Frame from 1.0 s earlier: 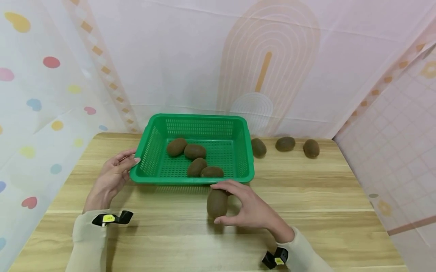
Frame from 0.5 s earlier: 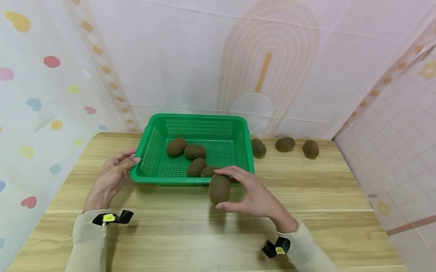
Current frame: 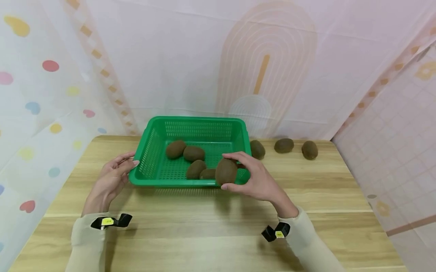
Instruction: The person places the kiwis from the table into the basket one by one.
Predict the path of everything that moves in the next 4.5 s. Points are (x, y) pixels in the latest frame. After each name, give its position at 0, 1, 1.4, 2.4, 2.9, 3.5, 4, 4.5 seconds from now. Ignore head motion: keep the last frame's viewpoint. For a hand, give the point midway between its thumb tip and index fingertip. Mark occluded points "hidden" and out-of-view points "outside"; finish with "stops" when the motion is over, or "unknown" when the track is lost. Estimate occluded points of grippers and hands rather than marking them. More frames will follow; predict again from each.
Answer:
right hand: (212, 171) (223, 159) (233, 152) (249, 140) (248, 143) stops

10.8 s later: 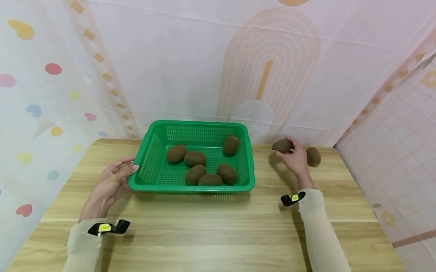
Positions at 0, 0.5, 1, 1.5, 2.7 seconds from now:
brown kiwi: (282, 147) (277, 144) (270, 140) (261, 139) (232, 156)
right hand: (269, 143) (263, 141) (257, 138) (247, 137) (226, 143)

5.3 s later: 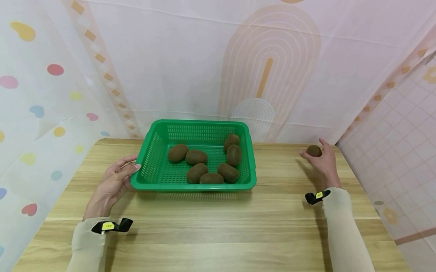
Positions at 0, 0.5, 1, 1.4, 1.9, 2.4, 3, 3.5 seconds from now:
brown kiwi: (314, 153) (313, 154) (311, 153) (307, 148) (299, 143) (289, 140) (271, 136) (254, 135)
right hand: (300, 145) (302, 151) (299, 149) (295, 144) (287, 142) (275, 138) (258, 135) (240, 134)

